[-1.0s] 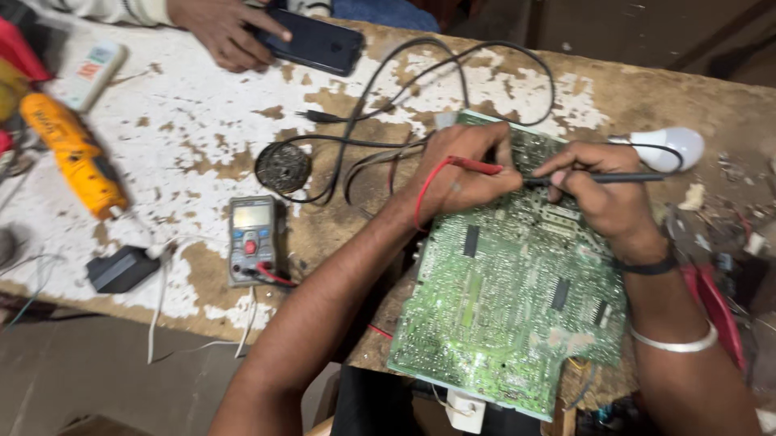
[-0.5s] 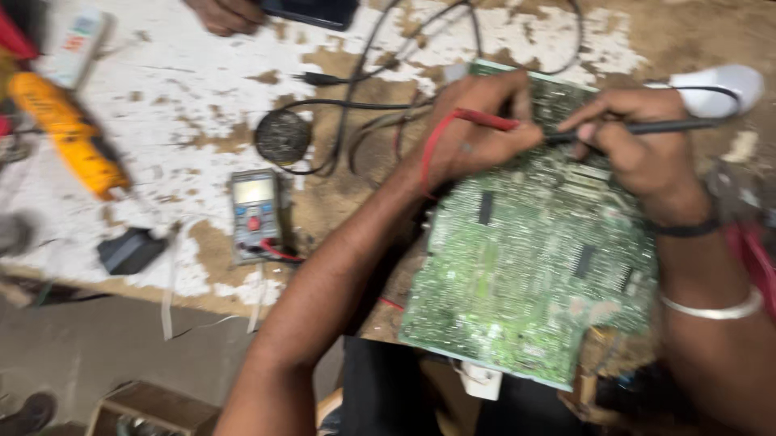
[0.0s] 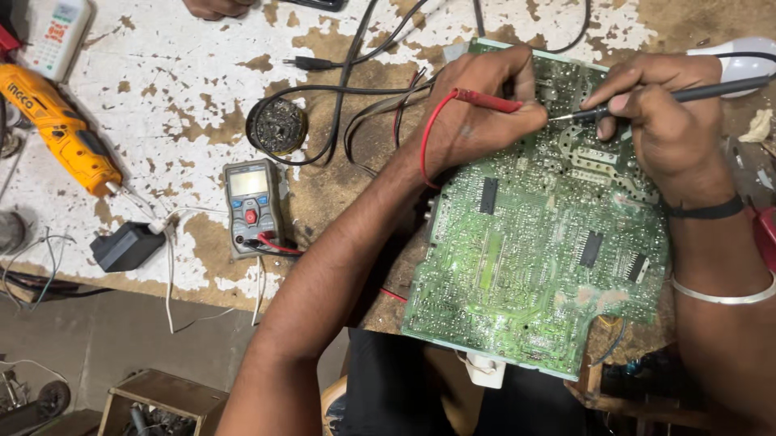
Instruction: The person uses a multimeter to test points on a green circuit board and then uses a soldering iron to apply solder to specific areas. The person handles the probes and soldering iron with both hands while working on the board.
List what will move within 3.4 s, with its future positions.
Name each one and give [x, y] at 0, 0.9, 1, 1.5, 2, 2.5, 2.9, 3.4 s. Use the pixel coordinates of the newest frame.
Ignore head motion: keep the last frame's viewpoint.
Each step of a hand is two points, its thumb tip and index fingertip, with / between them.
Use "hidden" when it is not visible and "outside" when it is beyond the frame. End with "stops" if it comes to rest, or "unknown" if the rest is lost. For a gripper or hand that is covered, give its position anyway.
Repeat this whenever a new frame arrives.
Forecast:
red multimeter probe: [490, 102] [495, 99] [496, 98] [511, 99] [504, 95] [510, 99] [503, 101] [497, 103]
black multimeter probe: [674, 97] [675, 96] [673, 97] [652, 93] [675, 86] [656, 100] [680, 83] [672, 90]
left hand: [534, 111]/[514, 105] [542, 116]/[508, 109] [542, 115]/[506, 107] [552, 112]/[516, 107] [545, 108]/[508, 102] [548, 109]/[507, 105] [538, 112]/[504, 101] [535, 116]/[501, 110]
right hand: [625, 100]/[596, 108] [632, 104]/[609, 118] [637, 106]/[613, 119] [642, 100]/[620, 109] [635, 90]/[610, 102] [642, 98]/[618, 108] [629, 96]/[601, 99] [628, 93]/[597, 106]

